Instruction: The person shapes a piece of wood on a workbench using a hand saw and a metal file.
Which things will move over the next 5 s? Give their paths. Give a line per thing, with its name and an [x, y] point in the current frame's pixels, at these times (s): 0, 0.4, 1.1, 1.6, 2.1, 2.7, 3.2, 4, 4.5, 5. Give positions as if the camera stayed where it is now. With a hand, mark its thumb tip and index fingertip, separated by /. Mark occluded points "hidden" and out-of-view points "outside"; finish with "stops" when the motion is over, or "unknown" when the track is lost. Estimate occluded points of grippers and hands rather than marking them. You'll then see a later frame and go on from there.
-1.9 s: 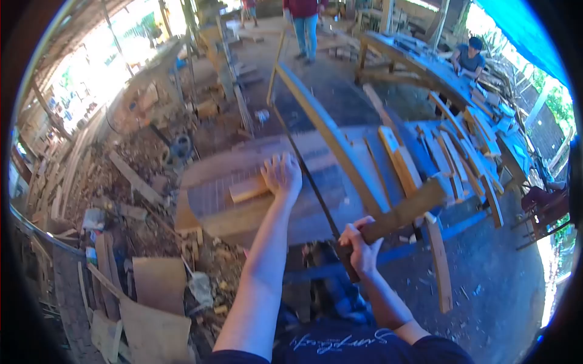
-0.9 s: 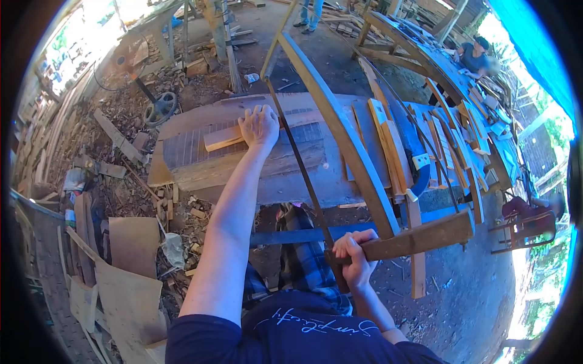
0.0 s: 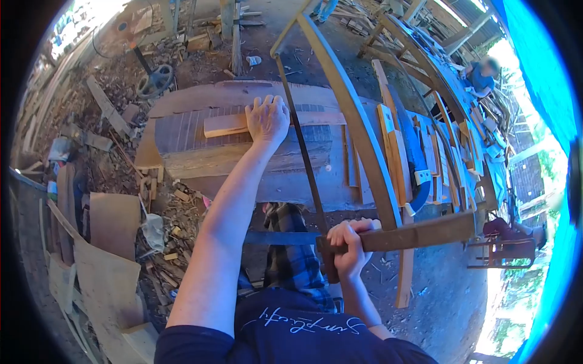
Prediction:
wooden frame saw: [350, 114] [359, 122] [349, 109] [340, 99] [347, 115] [349, 134] [357, 156] [350, 107] stops
wooden workpiece strip: [275, 120] [275, 120] [273, 121] [270, 121] [267, 120] [282, 117] stops
right hand: [347, 220]/[351, 225] [341, 197]/[345, 202] [339, 195]/[343, 199] [325, 198]/[329, 204] [339, 194]/[340, 203] [344, 240]/[343, 250] [351, 257]/[348, 267] [330, 164]/[332, 175] [339, 172]/[337, 181] [337, 167]/[333, 179]

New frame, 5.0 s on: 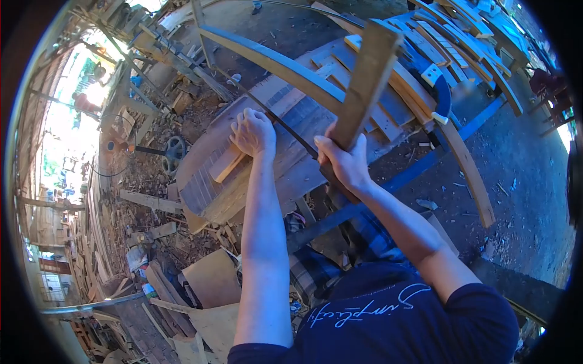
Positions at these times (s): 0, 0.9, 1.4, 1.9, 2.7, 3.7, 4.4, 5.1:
wooden frame saw: [287, 73] [293, 109] [288, 75] [288, 76] [284, 85] [299, 84] [268, 78] [301, 81]
wooden workpiece strip: [266, 119] [266, 128] [268, 126] [271, 130] [271, 127] [271, 131] [268, 132] [267, 134]
left hand: [256, 114]/[256, 120] [250, 113]/[248, 118] [273, 129]/[262, 122] stops
right hand: [319, 136]/[325, 148] [360, 210]/[367, 219] [362, 193]/[369, 195] [357, 185]/[365, 187] [341, 175]/[347, 180] [360, 185]/[367, 183] [310, 140]/[318, 141] [371, 184]/[379, 182]

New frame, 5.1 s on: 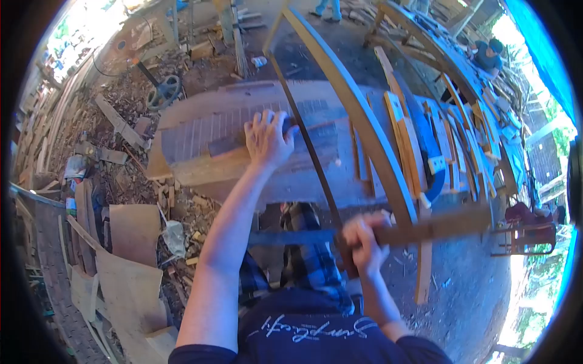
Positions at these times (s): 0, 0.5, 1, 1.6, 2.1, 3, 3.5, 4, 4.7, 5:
wooden frame saw: [353, 109] [347, 104] [342, 103] [355, 108] [348, 107] [341, 82] [333, 76] [322, 75] [357, 116] [349, 101]
left hand: [294, 129]/[285, 119] [295, 129]/[285, 117] [293, 127]/[284, 116] [293, 129]/[286, 116] [294, 130]/[286, 116] [294, 130]/[285, 117] [292, 127]/[283, 115] [290, 118]/[281, 114] [283, 112]/[279, 116] [280, 108]/[278, 111]
right hand: [358, 224]/[366, 227] [354, 224]/[360, 227] [351, 216]/[356, 219] [362, 228]/[369, 232] [349, 229]/[353, 237] [339, 171]/[345, 175] [334, 160]/[340, 165] [327, 164]/[333, 169] [343, 208]/[348, 212] [337, 183]/[343, 187]

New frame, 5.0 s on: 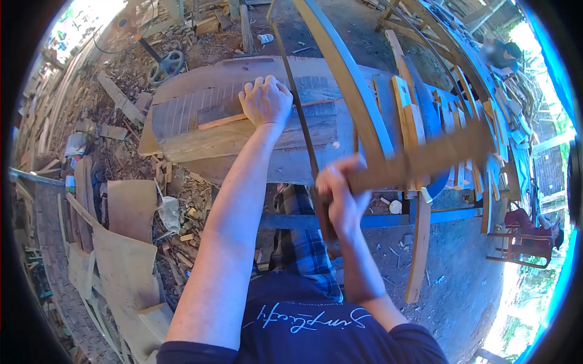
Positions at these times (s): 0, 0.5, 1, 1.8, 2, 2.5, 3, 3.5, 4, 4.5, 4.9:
wooden frame saw: [348, 77] [342, 68] [339, 56] [349, 89] [325, 50] [332, 43] [343, 52] [363, 93] [350, 90] [352, 104] [332, 106]
right hand: [328, 168]/[335, 173] [331, 157]/[338, 164] [327, 137]/[334, 144] [338, 206]/[339, 213] [316, 128]/[322, 138] [322, 120]/[330, 126] [322, 126]/[330, 130] [347, 216]/[355, 217] [352, 214]/[354, 222] [348, 214]/[346, 224] [330, 213]/[335, 218]

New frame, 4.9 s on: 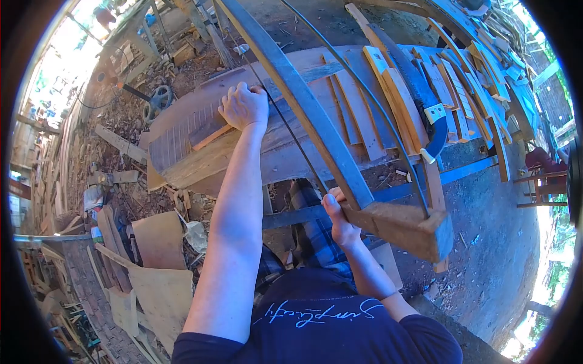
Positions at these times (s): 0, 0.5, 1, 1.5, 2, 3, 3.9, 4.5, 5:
wooden frame saw: [297, 96] [291, 83] [279, 67] [300, 57] [287, 46] [310, 68] [505, 76] [479, 89] [464, 88]
wooden workpiece strip: [259, 103] [258, 102] [260, 102] [268, 107] [269, 100] [266, 103] [277, 94] [277, 99] [272, 98]
left hand: [252, 88]/[248, 95] [252, 87]/[249, 95] [251, 87]/[248, 92] [254, 90]/[253, 93] [260, 89]/[255, 99] [270, 106]/[260, 90] [273, 104]/[265, 90] stops
right hand: [325, 199]/[331, 203] [304, 159]/[308, 162] [291, 141]/[295, 149] [298, 144]/[306, 150] [304, 150]/[307, 162] [341, 188]/[342, 204] [500, 163]/[501, 165] [485, 145]/[484, 151] [479, 151]/[471, 155]

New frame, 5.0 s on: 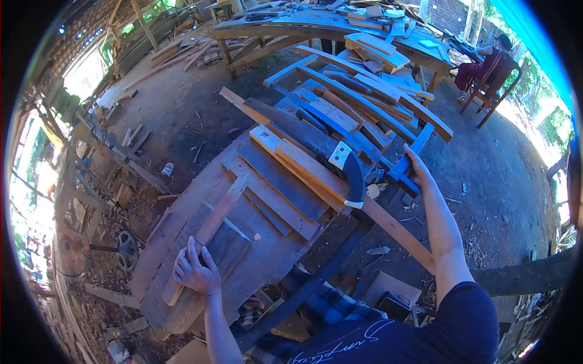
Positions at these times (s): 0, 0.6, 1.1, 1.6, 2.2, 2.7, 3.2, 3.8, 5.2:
hand saw with curved blue handle: [317, 141] [317, 141] [317, 141] [317, 138] [345, 128] stops
metal file wrapped in blue cloth: hidden hidden hidden hidden [342, 161] [333, 159] [341, 218] [302, 278] [334, 248]
left hand: [203, 247]/[190, 238] [202, 249]/[190, 241] [202, 250]/[188, 242] [203, 250]/[190, 240] [203, 250]/[190, 240] [203, 250]/[190, 240] [245, 255]/[211, 237] [299, 279]/[294, 268] [338, 294]/[340, 289]
right hand: [405, 145]/[402, 153] [418, 162]/[426, 159] [356, 190]/[366, 179] [342, 166]/[355, 158] [364, 156]/[378, 144] [327, 167]/[340, 154] [348, 208]/[332, 216] [313, 287]/[303, 264] [325, 234]/[319, 242]

